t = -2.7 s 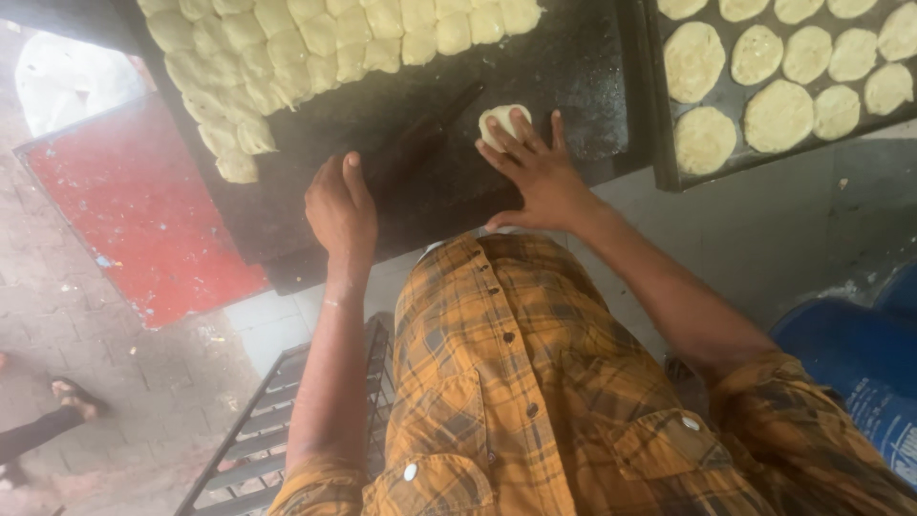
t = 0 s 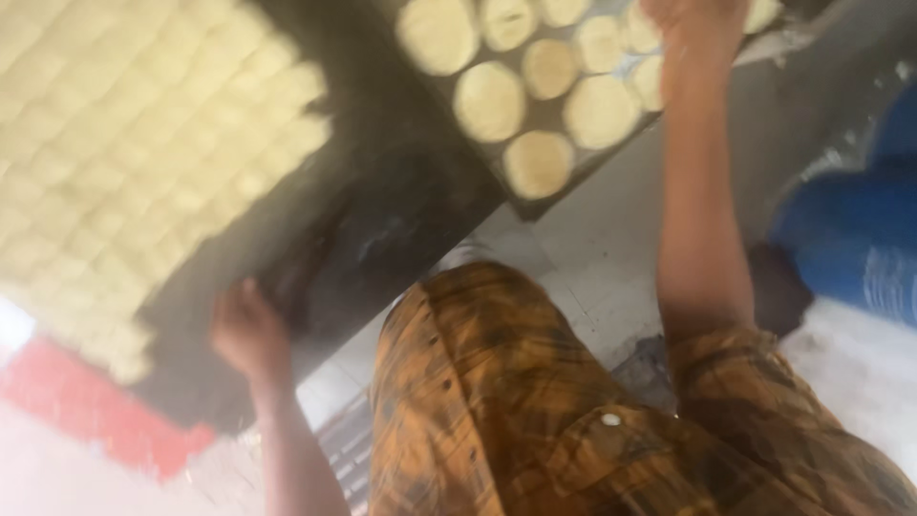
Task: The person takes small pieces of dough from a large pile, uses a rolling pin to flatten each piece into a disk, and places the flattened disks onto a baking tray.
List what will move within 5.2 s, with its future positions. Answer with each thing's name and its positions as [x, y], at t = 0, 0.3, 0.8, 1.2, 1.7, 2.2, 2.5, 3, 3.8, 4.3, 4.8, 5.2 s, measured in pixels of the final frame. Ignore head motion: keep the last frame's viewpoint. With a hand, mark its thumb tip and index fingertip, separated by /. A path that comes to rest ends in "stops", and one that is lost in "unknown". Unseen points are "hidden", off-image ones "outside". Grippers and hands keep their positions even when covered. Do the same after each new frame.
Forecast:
dark wooden rolling pin: [304, 265] [310, 244] [305, 233] [289, 244] [293, 241] [304, 226] [337, 190] [356, 246] [334, 257] [315, 290] [307, 286] [303, 246]
piece of pale dough: [308, 132] [308, 132] [365, 127] [372, 155] [377, 178] [360, 181] [361, 184] [373, 175] [549, 105] hidden hidden hidden
piece of pale dough: [265, 124] [265, 124] [265, 124] [265, 124] [265, 124] [265, 124] [265, 124] [265, 124] hidden hidden hidden [316, 107]
left hand: [248, 281]/[251, 295] [256, 254]/[257, 262] [249, 247]/[251, 254] [226, 257]/[229, 275] [282, 272]/[246, 284] [265, 246]/[258, 259] [283, 175]/[273, 196] [321, 251]/[300, 245] [280, 273]/[276, 272] [262, 293]/[264, 298] [242, 301]/[251, 313] [246, 250]/[248, 266]
right hand: outside [380, 83]/[386, 74] [408, 109]/[410, 81] [397, 177]/[400, 166] [399, 177]/[372, 166] [383, 233]/[367, 169] [364, 144]/[385, 150] [379, 175]/[379, 158] [556, 123]/[579, 56] unknown

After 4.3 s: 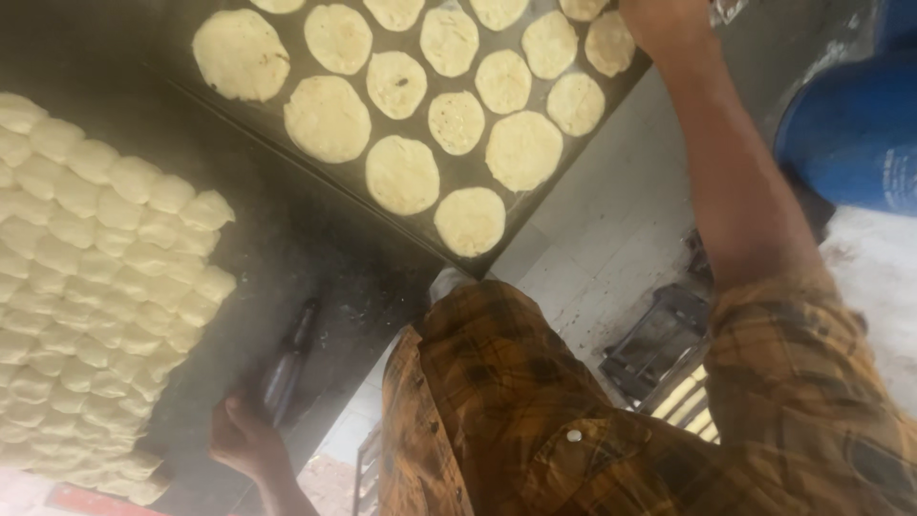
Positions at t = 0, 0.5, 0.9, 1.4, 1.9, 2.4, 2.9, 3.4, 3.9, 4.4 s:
dark wooden rolling pin: [285, 376] [276, 374] [257, 344] [245, 333] [233, 350] [224, 341] [224, 341] [271, 319] [285, 337] [280, 356]
piece of pale dough: hidden hidden [230, 214] [315, 256] [337, 271] [314, 312] [297, 274] [284, 288] [287, 287] [313, 261]
left hand: [229, 398]/[238, 396] [213, 410]/[228, 415] [202, 364]/[210, 376] [184, 360]/[197, 365] [174, 384]/[190, 393] [169, 375]/[185, 381] [168, 372]/[184, 380] [206, 335]/[203, 344] [247, 353]/[241, 356] [229, 372]/[227, 370]

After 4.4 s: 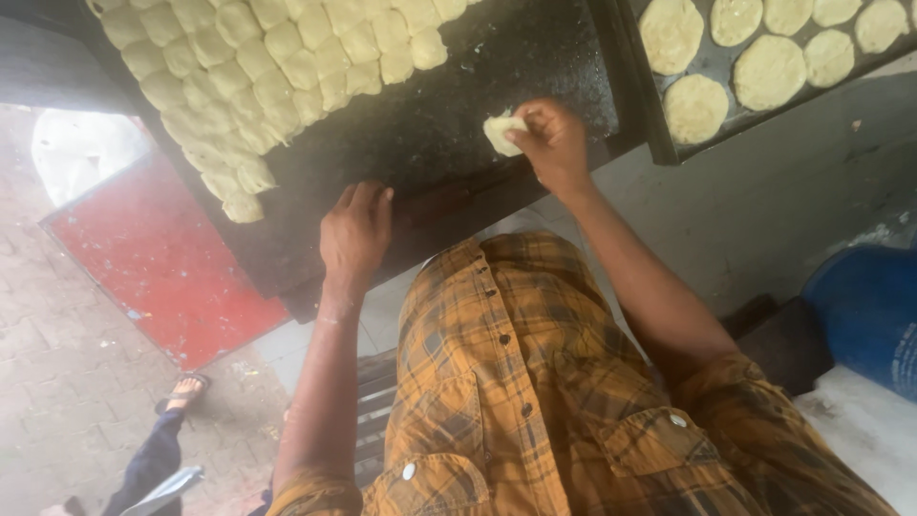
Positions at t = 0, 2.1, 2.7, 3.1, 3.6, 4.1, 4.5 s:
dark wooden rolling pin: [434, 202] [378, 215] [353, 206] [362, 201] [356, 194] [348, 185] [345, 175]
piece of pale dough: [428, 49] [428, 49] [428, 49] [410, 80] [522, 134] [461, 149] [437, 154]
left hand: [386, 191]/[381, 189] [338, 203]/[336, 227] [317, 216]/[300, 217] [328, 214]/[312, 213] [308, 201]/[304, 210] [294, 200]/[299, 210] [288, 182]/[298, 204]
right hand: [506, 131]/[514, 108] outside [518, 54]/[516, 50] [414, 86]/[425, 62] [518, 143]/[524, 123] [475, 158]/[462, 145] [437, 232]/[430, 158]

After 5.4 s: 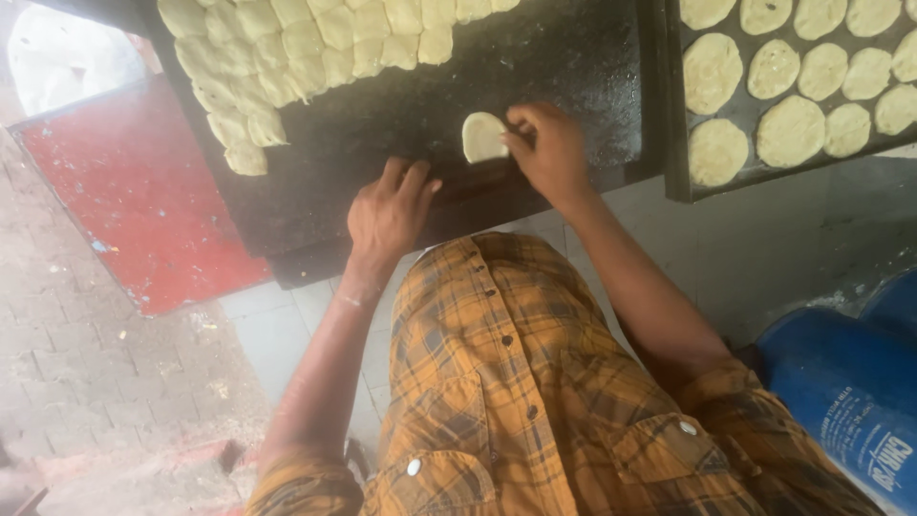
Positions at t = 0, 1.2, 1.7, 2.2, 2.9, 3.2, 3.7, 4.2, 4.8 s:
dark wooden rolling pin: [467, 181] [397, 182] [384, 190] [420, 177] [419, 169] [421, 165] [390, 182] [395, 155] [463, 130]
piece of pale dough: outside outside outside outside [618, 15] [592, 118] [563, 145] [515, 130] [487, 145]
left hand: [437, 181]/[421, 167] [363, 178]/[356, 188] [351, 183]/[352, 186] [370, 180]/[364, 192] [369, 161]/[364, 177] [367, 157]/[361, 173] [337, 173]/[336, 195] [338, 157]/[336, 175] [419, 87]/[404, 106]

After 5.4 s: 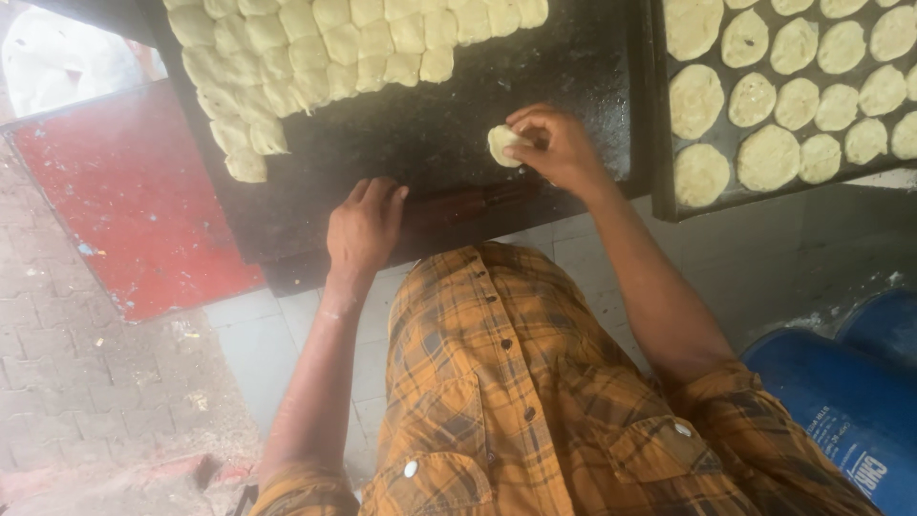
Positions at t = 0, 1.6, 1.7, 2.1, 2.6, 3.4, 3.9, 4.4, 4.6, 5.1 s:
dark wooden rolling pin: [447, 205] [419, 239] [444, 228] [506, 162] [424, 187] [43, 508] outside [142, 318] [158, 306] [197, 323]
baking tray of dough disks: [795, 93] [795, 93] [795, 93] [722, 107] [748, 25] [248, 310] [43, 263] [69, 264] stops
piece of pale dough: [246, 168] [246, 168] [246, 168] [246, 168] [246, 168] [246, 168] [246, 168] [246, 168] [246, 168] [180, 219]
left hand: [402, 187]/[393, 184] [384, 225]/[369, 221] [432, 236]/[402, 212] [507, 197]/[472, 181] [455, 237]/[405, 200] outside/[76, 507] [43, 508]/[24, 503] [169, 345]/[164, 336] [175, 338]/[176, 329] [222, 349]/[225, 336]

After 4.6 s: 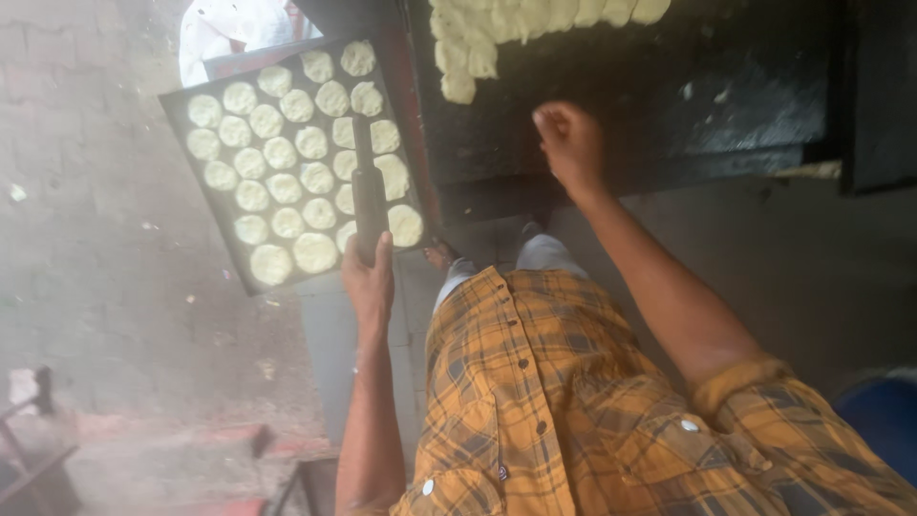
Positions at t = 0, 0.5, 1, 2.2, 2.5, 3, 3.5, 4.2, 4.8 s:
dark wooden rolling pin: [370, 205] [410, 220] [518, 124] [529, 115] [589, 115] [603, 157] [584, 171] [562, 173] [563, 172]
piece of pale dough: [458, 87] [443, 104] [722, 89] [619, 96] [604, 99] [601, 126] [656, 113] [882, 139] [852, 145]
left hand: [385, 234]/[375, 232] [435, 244]/[425, 239] [531, 161]/[504, 160] [527, 135]/[492, 125] [575, 104]/[536, 108] [577, 159]/[552, 141] [553, 164]/[531, 154] [553, 149]/[514, 149] [549, 150]/[520, 153]
right hand: [528, 115]/[528, 119] [434, 110]/[445, 85] [720, 91]/[721, 58] [590, 162]/[606, 102] [634, 81]/[635, 98] [611, 122]/[617, 114] [658, 115]/[670, 85] [860, 168]/[870, 150] unknown

